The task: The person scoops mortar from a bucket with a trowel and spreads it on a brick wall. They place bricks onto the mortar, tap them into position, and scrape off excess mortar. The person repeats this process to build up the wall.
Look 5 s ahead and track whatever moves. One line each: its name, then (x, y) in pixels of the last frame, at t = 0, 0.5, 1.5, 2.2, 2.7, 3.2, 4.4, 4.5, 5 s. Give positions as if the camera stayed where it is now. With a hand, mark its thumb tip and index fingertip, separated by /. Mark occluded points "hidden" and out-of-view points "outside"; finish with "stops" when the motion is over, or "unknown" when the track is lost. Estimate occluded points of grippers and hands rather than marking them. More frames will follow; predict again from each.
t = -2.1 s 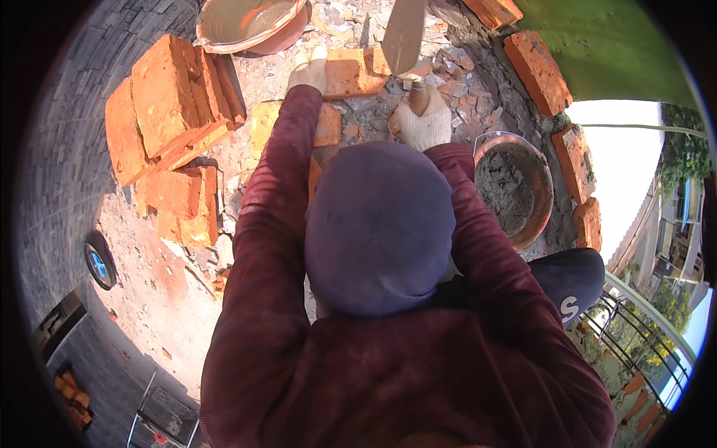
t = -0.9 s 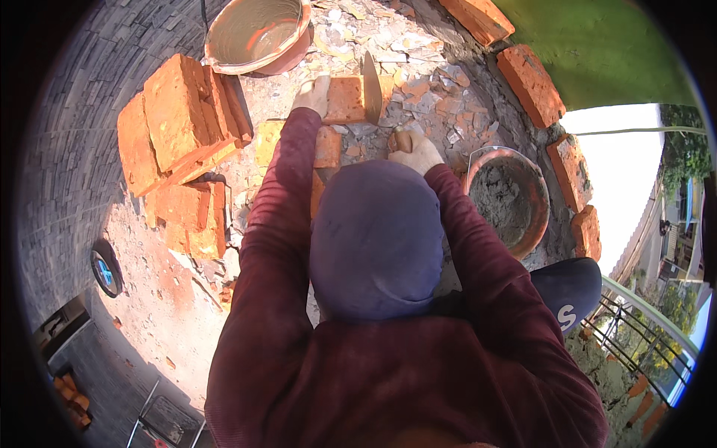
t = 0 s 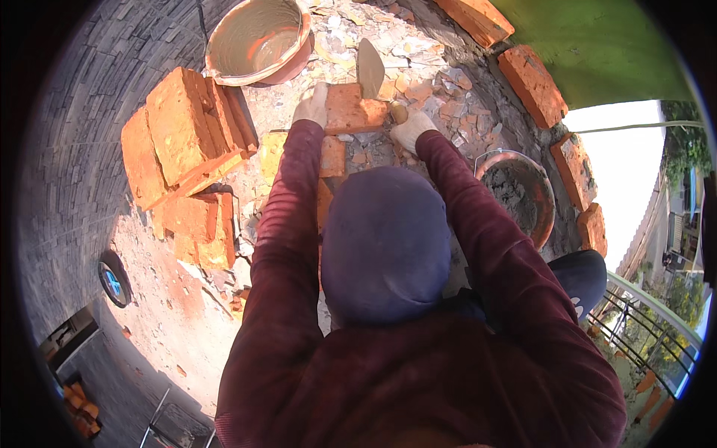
steel trowel with wooden handle: (374, 81) (368, 79) (421, 71) (421, 56) (450, 50) (427, 73) (488, 39) (361, 93) (369, 84)
left hand: (322, 92)/(326, 81) (322, 98)/(327, 85) (327, 85)/(327, 99) (325, 83)/(321, 98) (325, 99)/(330, 84) (336, 97)/(323, 85) (321, 91)/(306, 93) (324, 91)/(314, 92) (324, 88)/(320, 93)
right hand: (389, 112)/(392, 97) (395, 112)/(399, 93) (404, 135)/(408, 118) (413, 117)/(423, 105) (409, 81)/(430, 62) (414, 132)/(428, 122) (425, 58)/(434, 50) (384, 119)/(392, 111) (383, 117)/(384, 110)

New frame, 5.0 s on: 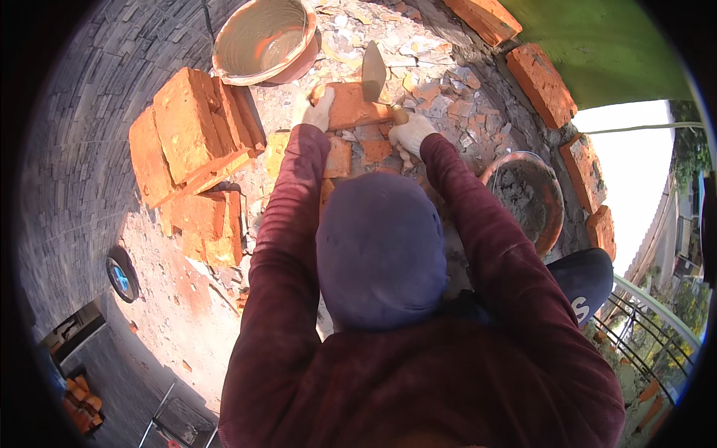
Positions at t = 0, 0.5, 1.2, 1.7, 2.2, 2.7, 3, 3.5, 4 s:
steel trowel with wooden handle: (376, 83) (370, 87) outside (484, 15) (437, 96) (427, 77) (505, 109) (539, 217) (566, 243)
orange clay brick: (354, 105) (351, 105) (370, 106) (351, 110) stops
left hand: (332, 88)/(328, 92) (332, 85)/(325, 86) (350, 94)/(324, 94) (384, 267)/(382, 260) (399, 324)/(396, 320) (337, 394)/(337, 390) (290, 384)/(287, 353) (385, 248)/(366, 226) (426, 329)/(395, 305)
right hand: (391, 117)/(391, 109) (392, 132)/(396, 114) (429, 53)/(427, 48) (502, 82)/(495, 77) (495, 128)/(479, 110) (471, 111)/(459, 100) (523, 132)/(517, 115) (574, 220)/(570, 204) (590, 279)/(579, 256)

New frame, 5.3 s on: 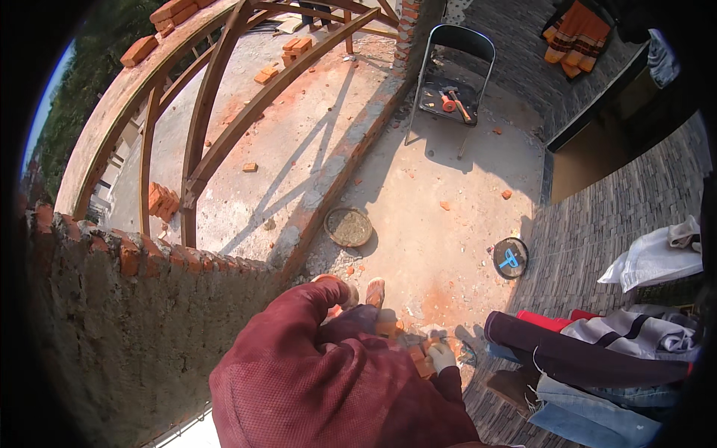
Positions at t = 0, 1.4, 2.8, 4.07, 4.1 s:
hammer with wooden handle: hidden outside outside (351, 144) (354, 158)
dark steel chisel: hidden outside outside (352, 157) (356, 170)
left hand: (352, 305)/(358, 304) (351, 160)/(344, 164) (322, 136)/(318, 143) (407, 167)/(391, 157) (402, 173)/(387, 161)
right hand: (429, 348)/(429, 344) outside outside (337, 147)/(330, 161) (343, 167)/(341, 181)

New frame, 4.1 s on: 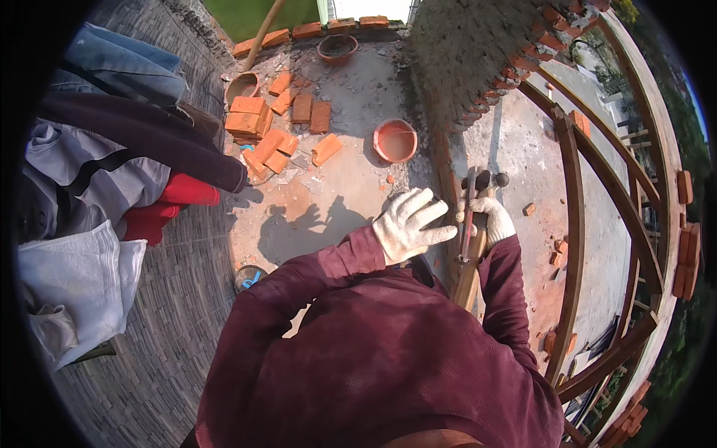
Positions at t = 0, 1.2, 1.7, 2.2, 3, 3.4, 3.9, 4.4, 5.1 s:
orange clay brick: (280, 83) (280, 83) (280, 83) (280, 90) (288, 29) (379, 39) stops
hammer with wooden handle: (478, 224) (366, 62) (341, 39) (363, 55) (369, 36) (369, 47) (376, 57) (393, 46) (401, 52)
dark steel chisel: (467, 216) (261, 87) (276, 69) (278, 86) (265, 25) (393, 43) (395, 54) (399, 60) (399, 67)
left hand: (426, 242)/(453, 231) (267, 96)/(268, 100) (281, 78)/(271, 78) (287, 93)/(275, 95) (287, 26)/(287, 21) (385, 51)/(394, 44) (409, 51)/(407, 55) (408, 70)/(407, 72) (399, 81)/(399, 81)
right hand: (480, 210)/(471, 200) (365, 76)/(368, 79) (339, 49)/(339, 55) (365, 59)/(366, 62) (371, 44)/(375, 43) (362, 53)/(366, 56) (376, 60)/(386, 65) (394, 45)/(398, 49) (399, 48)/(407, 54)

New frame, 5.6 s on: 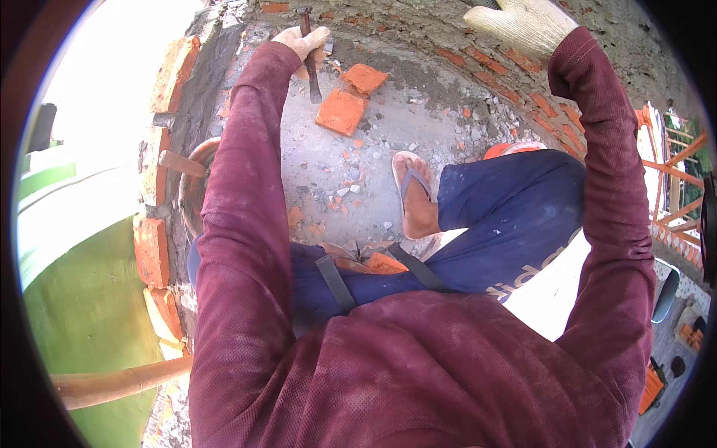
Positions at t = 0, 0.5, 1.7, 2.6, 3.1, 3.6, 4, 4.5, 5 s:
orange clay brick: (341, 112) (345, 102) (114, 284) (181, 133) outside outside outside outside (194, 2)
hammer with wooden handle: (484, 4) (442, 101) (447, 109) stops
dark steel chisel: (309, 56) (163, 120) hidden hidden hidden hidden hidden hidden hidden
left hand: (328, 37)/(321, 55) (344, 126)/(309, 96) (204, 123)/(235, 76) (294, 103)/(218, 81) (213, 24)/(185, 24) (216, 22)/(187, 22) (221, 27)/(185, 17) (223, 30)/(188, 16) (194, 20)/(175, 27)
right hand: (457, 20)/outside (440, 115)/(448, 101) (350, 149)/(343, 135) (254, 79)/(275, 63) (337, 104)/(336, 79) (343, 113)/(338, 92) (342, 116)/(339, 94) (343, 116)/(339, 95) (348, 107)/(340, 96)

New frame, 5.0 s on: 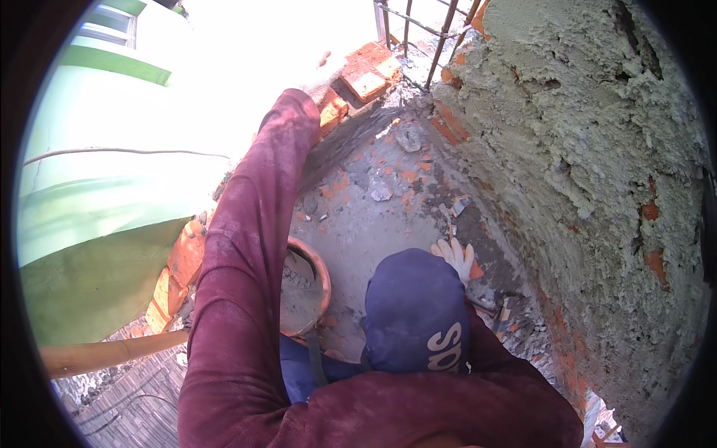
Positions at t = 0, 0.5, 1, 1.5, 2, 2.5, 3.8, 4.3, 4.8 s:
steel trowel with wooden handle: hidden hidden hidden hidden hidden hidden (358, 252) (363, 157) (336, 80)
orange clay brick: (371, 71) (372, 70) (373, 69) (368, 71) (371, 70) (363, 74) (354, 81) stops
left hand: (359, 67)/(335, 45) (373, 98)/(353, 54) (368, 90)/(349, 51) (361, 96)/(350, 61) (360, 90)/(354, 62) (341, 81)/(336, 60) (213, 193)/(210, 178) (204, 239)/(204, 225) (243, 229)/(231, 204)
right hand: (434, 259)/(435, 247) (436, 260)/(436, 250) (435, 260)/(436, 249) (409, 244)/(411, 224) (411, 252)/(413, 233) (348, 236)/(340, 224) (439, 238)/(453, 235) (371, 162)/(382, 161) (424, 108)/(423, 86)

